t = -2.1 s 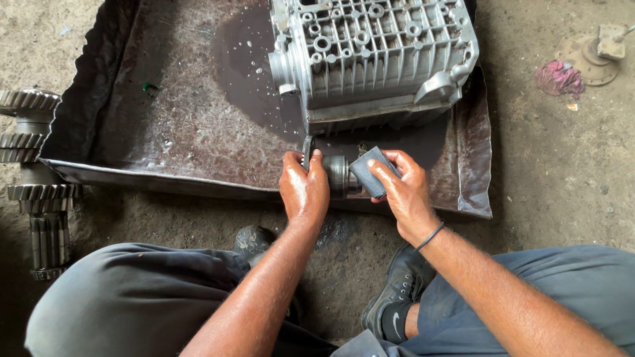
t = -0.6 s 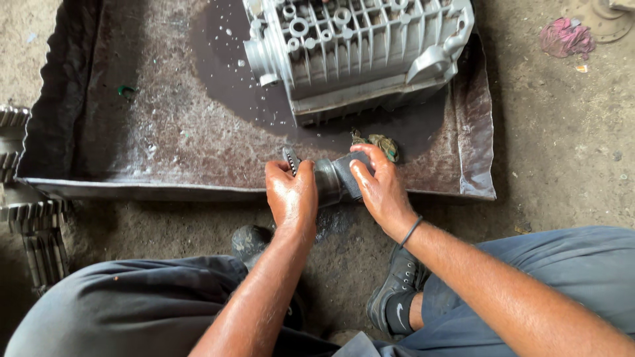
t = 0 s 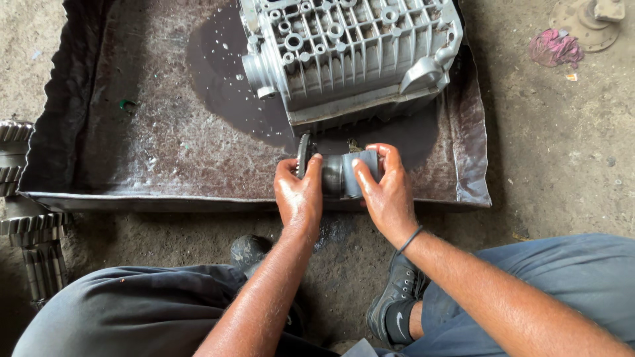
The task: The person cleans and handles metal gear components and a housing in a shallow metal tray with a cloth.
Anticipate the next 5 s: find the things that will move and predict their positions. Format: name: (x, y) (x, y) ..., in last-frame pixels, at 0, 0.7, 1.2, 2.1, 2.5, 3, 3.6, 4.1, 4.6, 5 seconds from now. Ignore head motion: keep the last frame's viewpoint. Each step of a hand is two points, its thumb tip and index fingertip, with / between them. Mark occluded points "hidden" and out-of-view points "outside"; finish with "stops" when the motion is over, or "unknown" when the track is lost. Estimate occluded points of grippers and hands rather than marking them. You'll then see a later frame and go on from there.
steel gear with cylindrical hub: (330, 175) (323, 171) (320, 177) (320, 175) (320, 175) (320, 175) (316, 170) stops
grey piece of sandpaper: (358, 171) (352, 168) (349, 172) (349, 180) (346, 171) (345, 168) (343, 183) stops
left hand: (317, 158)/(307, 166) (309, 165)/(307, 174) (304, 166)/(307, 175) (303, 165)/(307, 176) stops
right hand: (357, 164)/(369, 150) (340, 161)/(343, 149) (336, 164)/(338, 155) (336, 176)/(337, 164) (335, 170)/(336, 157) (334, 164)/(336, 153) (329, 178)/(331, 166) stops

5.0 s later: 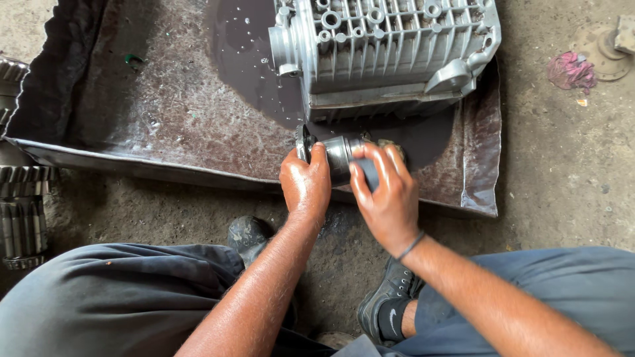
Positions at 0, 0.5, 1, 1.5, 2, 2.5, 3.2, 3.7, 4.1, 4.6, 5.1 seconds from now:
steel gear with cylindrical hub: (333, 157) (336, 158) (337, 159) (338, 162) (346, 165) (342, 164) (350, 166) (351, 167) (345, 162) stops
grey piece of sandpaper: (367, 173) (370, 175) (371, 174) (371, 159) (374, 147) (377, 178) (377, 151) (382, 159) (378, 174) (375, 156) (373, 148)
left hand: (318, 146)/(319, 156) (320, 145)/(320, 156) (321, 148)/(323, 158) (323, 148)/(323, 155) (331, 150)/(329, 159) (326, 149)/(326, 158) (335, 154)/(332, 161) (339, 154)/(333, 159) (331, 149)/(329, 159) stops
right hand: (353, 166)/(358, 155) (356, 169)/(361, 157) (354, 170)/(359, 158) (357, 154)/(362, 145) (358, 139)/(365, 132) (361, 171)/(366, 160) (366, 143)/(369, 136) (368, 151)/(373, 145) (365, 167)/(370, 156) (362, 150)/(365, 142) (359, 143)/(364, 136)

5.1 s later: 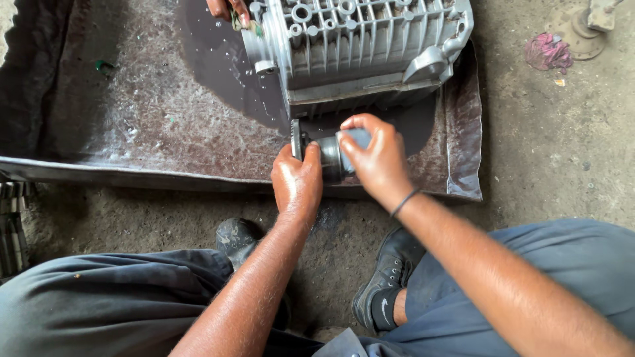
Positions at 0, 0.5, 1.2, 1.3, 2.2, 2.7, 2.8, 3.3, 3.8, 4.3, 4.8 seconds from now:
steel gear with cylindrical hub: (326, 158) (331, 162) (330, 162) (329, 161) (335, 166) (314, 155) (314, 156) (326, 158) (324, 158) stops
grey piece of sandpaper: (355, 142) (360, 141) (361, 154) (363, 161) (360, 145) (350, 158) (349, 158) (357, 164) (354, 156) (354, 160) (353, 174)
left hand: (313, 146)/(312, 154) (316, 147)/(313, 153) (316, 149)/(314, 157) (315, 148)/(312, 155) (321, 150)/(315, 156) (298, 142)/(302, 149) (299, 144)/(305, 151) (311, 148)/(310, 157) (309, 148)/(310, 157) (308, 146)/(310, 154) (303, 143)/(307, 154)
right hand: (341, 138)/(345, 131) (343, 138)/(349, 127) (346, 149)/(348, 144) (348, 155)/(350, 149) (348, 141)/(349, 137) (335, 156)/(339, 145) (335, 157)/(337, 147) (343, 161)/(345, 151) (340, 151)/(344, 140) (342, 156)/(344, 144) (340, 170)/(354, 149)

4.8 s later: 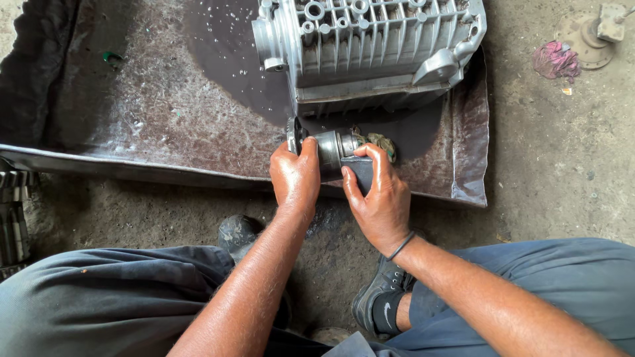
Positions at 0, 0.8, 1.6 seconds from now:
grey piece of sandpaper: (359, 173) (359, 144) (365, 153)
right hand: (346, 169)/(361, 147) (346, 145)/(359, 125) (352, 154)/(363, 138)

